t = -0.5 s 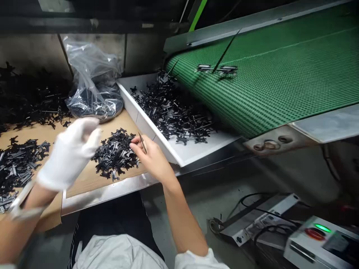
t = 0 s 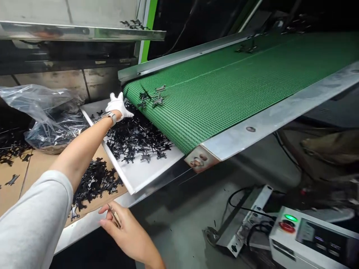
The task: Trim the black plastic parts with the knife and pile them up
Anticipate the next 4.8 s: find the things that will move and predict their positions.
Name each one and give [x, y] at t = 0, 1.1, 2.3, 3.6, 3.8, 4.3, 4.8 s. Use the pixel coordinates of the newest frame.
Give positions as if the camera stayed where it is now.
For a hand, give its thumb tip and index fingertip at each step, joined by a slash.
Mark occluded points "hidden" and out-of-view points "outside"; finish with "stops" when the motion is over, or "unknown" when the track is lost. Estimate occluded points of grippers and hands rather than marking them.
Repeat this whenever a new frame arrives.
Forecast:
utility knife: [115, 217] [122, 214] hidden outside outside outside outside
black plastic sprue with parts: hidden [102, 91] outside outside outside outside outside
black plastic sprue with parts: hidden [108, 89] outside outside stops
left hand: [134, 118]/[122, 95] [100, 89]/[93, 94] outside outside outside outside outside
right hand: [100, 222]/[100, 216] [106, 215]/[105, 217] unknown

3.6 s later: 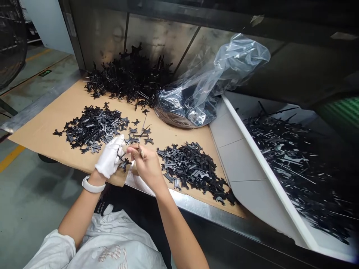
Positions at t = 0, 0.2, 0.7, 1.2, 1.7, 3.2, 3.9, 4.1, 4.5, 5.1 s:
utility knife: [140, 152] [136, 155] [154, 146] [137, 152] [124, 164] [158, 156] [157, 145] [160, 143] [159, 147] [161, 140]
black plastic sprue with parts: [126, 155] [128, 156] [134, 147] [130, 142] hidden [153, 165] stops
left hand: [127, 138]/[126, 142] [125, 135]/[124, 146] [113, 132]/[116, 143] [103, 125]/[107, 121] [140, 139]/[128, 145] [152, 124]/[146, 129] [135, 127]/[136, 135] [132, 127]/[138, 129] [135, 127]/[136, 134] [134, 128]/[138, 130]
right hand: [128, 147]/[127, 158] [130, 153]/[126, 163] [138, 142]/[137, 153] [136, 153]/[129, 153] [125, 159]/[123, 164] [153, 154]/[145, 150] [141, 140]/[139, 145] [142, 137]/[139, 142] [148, 138]/[143, 144] [150, 131]/[148, 135]

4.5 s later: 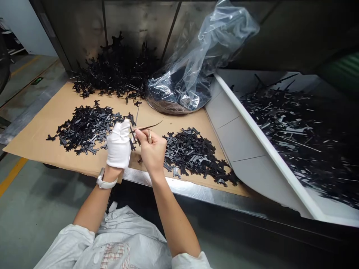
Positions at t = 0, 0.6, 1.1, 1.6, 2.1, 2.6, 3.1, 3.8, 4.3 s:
utility knife: [150, 137] [149, 130] [169, 124] [178, 133] [160, 141] [149, 143] [166, 153] [169, 168] [166, 174]
black plastic sprue with parts: [140, 159] [140, 159] [140, 159] [140, 159] [140, 159] [140, 159] [140, 159] [147, 156] [145, 157]
black plastic sprue with parts: [134, 130] [135, 124] [152, 120] [160, 127] [144, 140] [133, 142] [149, 147] [147, 153] [145, 154]
left hand: [124, 121]/[127, 129] [123, 122]/[129, 125] [121, 135]/[118, 126] [133, 145]/[131, 144] [118, 123]/[119, 122] [126, 124]/[124, 135] [108, 126]/[102, 132] [103, 123]/[95, 116] [145, 160]/[138, 144]
right hand: [137, 130]/[133, 137] [137, 122]/[136, 127] [152, 115]/[154, 121] [163, 121]/[163, 127] [152, 140]/[146, 143] [137, 137]/[134, 144] [151, 140]/[147, 146] [157, 149]/[155, 153] [159, 153]/[153, 156]

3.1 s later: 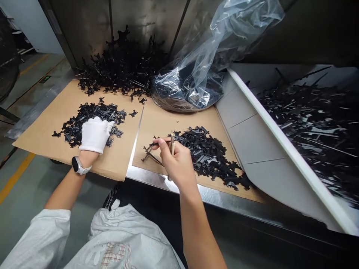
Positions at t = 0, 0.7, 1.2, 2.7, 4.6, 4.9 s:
utility knife: [172, 152] [174, 168] [171, 174] hidden [252, 255] [191, 134]
black plastic sprue with parts: [150, 155] [152, 155] [149, 155] [151, 145] hidden hidden
black plastic sprue with parts: [153, 145] [152, 152] [150, 152] [151, 142] hidden hidden
left hand: [112, 123]/[106, 129] [107, 120]/[99, 113] [149, 159]/[142, 142] [143, 152]/[144, 140] [141, 70]/[136, 67] [139, 80]/[139, 84]
right hand: [156, 138]/[151, 144] [162, 148]/[160, 151] [164, 152]/[158, 155] [148, 154]/[146, 154] [193, 215]/[172, 183] [175, 130]/[176, 128]

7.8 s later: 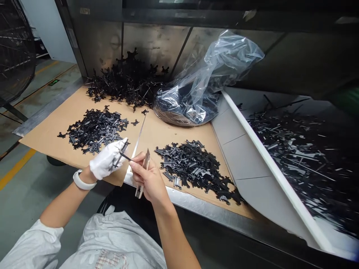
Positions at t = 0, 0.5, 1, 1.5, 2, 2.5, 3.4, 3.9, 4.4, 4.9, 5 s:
utility knife: [143, 173] [146, 161] [161, 163] [167, 164] [174, 164] [179, 165] [168, 140] [172, 150] [154, 157] [133, 138] [136, 138]
black plastic sprue with parts: [122, 154] [136, 156] stops
black plastic sprue with parts: hidden hidden hidden hidden hidden [134, 104] [151, 122] [152, 129] [131, 138] [125, 131] [125, 133]
black plastic sprue with parts: hidden hidden hidden hidden hidden [137, 112] [150, 128] [155, 130] stops
left hand: [126, 142]/[122, 147] [102, 118]/[98, 118] [137, 89]/[131, 92] [136, 74]/[132, 82] [132, 74]/[130, 79] [130, 81]/[127, 89] [149, 136]/[147, 129] [136, 117]/[138, 114] [121, 124]/[122, 133] [113, 112]/[112, 114] [102, 105]/[103, 108]
right hand: [129, 160]/[136, 165] [147, 162]/[140, 163] [156, 161]/[153, 156] [160, 159]/[156, 155] [165, 159]/[160, 158] [168, 156]/[162, 160] [158, 123]/[158, 124] [160, 133]/[157, 136] [140, 141]/[136, 148] [131, 139]/[131, 146] [131, 137]/[129, 145]

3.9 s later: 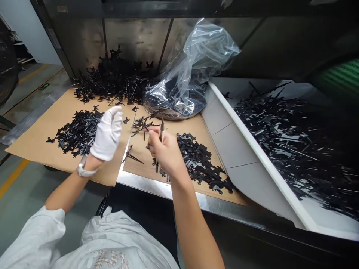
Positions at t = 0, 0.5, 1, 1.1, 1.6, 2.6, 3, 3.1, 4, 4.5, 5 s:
utility knife: [160, 144] [142, 153] [121, 136] [125, 135] [128, 141] [131, 150] [133, 148] [142, 144] [132, 140] [132, 132] [148, 134]
black plastic sprue with parts: [140, 126] [120, 136] [114, 130] [114, 131] [120, 139] [123, 143] [121, 145] [121, 145] [124, 135] [124, 128] [129, 151]
left hand: [123, 115]/[125, 111] [107, 123]/[110, 132] [98, 111]/[99, 113] [87, 105]/[90, 108] [97, 106]/[94, 110] [116, 128]/[117, 134] [114, 129]/[117, 138] [115, 129]/[117, 139] [100, 112]/[101, 118] [87, 113]/[84, 120] [88, 98]/[93, 110]
right hand: [147, 128]/[145, 131] [128, 138]/[124, 145] [120, 136]/[119, 144] [119, 134]/[118, 143] [130, 144]/[126, 148] [140, 151]/[130, 154] [133, 150]/[124, 151] [132, 144]/[129, 151] [130, 144]/[131, 145] [133, 136]/[132, 142] [145, 137]/[147, 140]

